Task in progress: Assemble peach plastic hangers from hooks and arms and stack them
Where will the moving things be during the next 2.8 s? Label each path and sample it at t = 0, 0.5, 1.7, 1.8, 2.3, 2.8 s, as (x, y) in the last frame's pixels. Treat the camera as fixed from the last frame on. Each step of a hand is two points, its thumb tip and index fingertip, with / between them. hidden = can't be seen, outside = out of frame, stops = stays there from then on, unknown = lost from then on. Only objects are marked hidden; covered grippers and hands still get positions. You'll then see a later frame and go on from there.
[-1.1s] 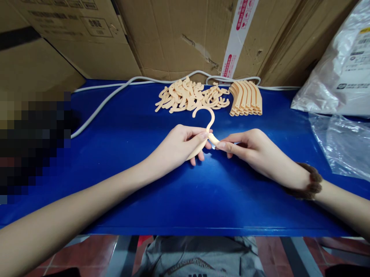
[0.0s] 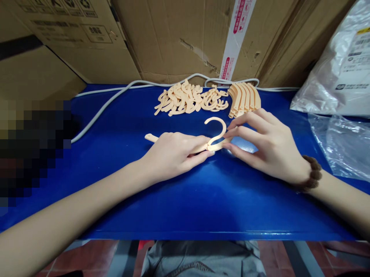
peach plastic folding hanger: (209, 146) (211, 146) (224, 144) stops
left hand: (210, 152)/(210, 148) (210, 151)/(209, 146) (212, 161)/(210, 156) (212, 161)/(206, 156) (205, 153)/(210, 152) (206, 154)/(208, 153)
right hand: (227, 143)/(226, 139) (227, 143)/(219, 138) (234, 140)/(228, 140) (234, 140)/(227, 140) (236, 138)/(233, 140) (235, 138)/(232, 141)

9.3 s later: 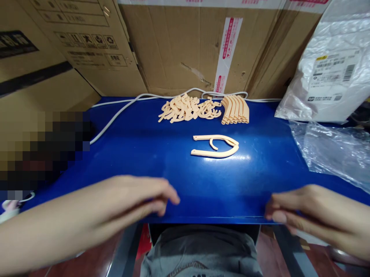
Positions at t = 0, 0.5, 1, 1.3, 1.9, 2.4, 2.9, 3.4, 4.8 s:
left hand: (165, 209)/(177, 203) (209, 143)/(213, 135) (204, 154)/(209, 137) (203, 153)/(208, 137) (204, 152)/(208, 136) (204, 152)/(207, 135) (203, 151)/(207, 135) (203, 150)/(208, 134) (184, 113)/(175, 119)

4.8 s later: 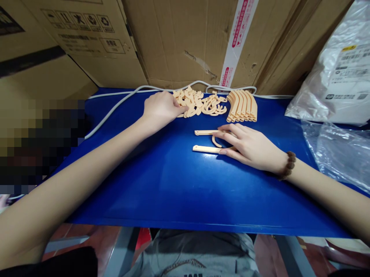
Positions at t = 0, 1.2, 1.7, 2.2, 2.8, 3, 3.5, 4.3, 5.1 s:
peach plastic folding hanger: (217, 142) (217, 142) (216, 141) (216, 142) (218, 140) (217, 140) (218, 140) (217, 141) (223, 136)
small curved peach plastic hook piece: (177, 104) (208, 122) (204, 131) (205, 133) (205, 146) (205, 147) (205, 150) (192, 136) (197, 128)
left hand: (187, 109)/(176, 115) (188, 137)/(186, 138) (186, 134)/(190, 137) (191, 135)/(189, 142) (211, 148)/(202, 147) (211, 148)/(200, 149) (212, 152)/(197, 152) (199, 135)/(194, 133) (204, 130)/(202, 132)
right hand: (220, 152)/(213, 135) (219, 153)/(212, 135) (228, 141)/(216, 128) (229, 137)/(220, 131) (221, 153)/(212, 146) (221, 154)/(213, 146) (222, 158)/(215, 149) (217, 156)/(217, 150) (218, 155)/(217, 154)

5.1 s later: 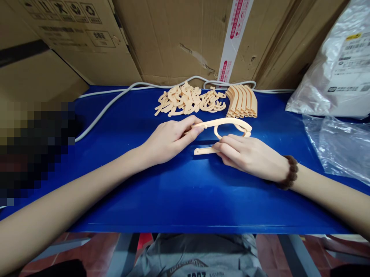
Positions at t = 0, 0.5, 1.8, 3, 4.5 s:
peach plastic folding hanger: (223, 134) (226, 135) (233, 126) stops
small curved peach plastic hook piece: (195, 126) (200, 129) (205, 134) (203, 140) (196, 145)
left hand: (203, 128)/(201, 130) (206, 131)/(209, 130) (205, 134)/(202, 141) (208, 146)/(193, 142) (205, 148)/(205, 142)
right hand: (219, 154)/(217, 152) (218, 156)/(213, 150) (222, 145)/(219, 137) (222, 147)/(218, 140) (221, 147)/(213, 138)

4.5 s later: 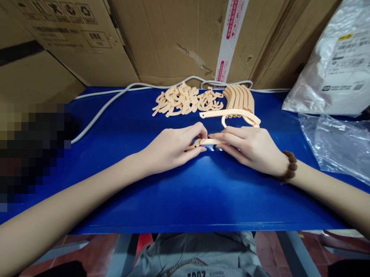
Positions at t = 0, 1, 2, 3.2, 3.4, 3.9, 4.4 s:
peach plastic folding hanger: (229, 125) (233, 132) (234, 136) (225, 138) (225, 138) (223, 134) (226, 128)
small curved peach plastic hook piece: (194, 145) (203, 158) (207, 159) (192, 132) (190, 132) (186, 128) (186, 129)
left hand: (203, 148)/(203, 142) (210, 161)/(204, 159) (209, 161)/(198, 159) (204, 133)/(203, 133) (204, 132)/(202, 133) (203, 129)/(201, 128) (197, 132)/(188, 125)
right hand: (219, 146)/(211, 137) (211, 157)/(214, 154) (210, 161)/(219, 162) (211, 160)/(206, 154) (211, 160)/(200, 152) (214, 158)/(210, 152) (216, 151)/(212, 144)

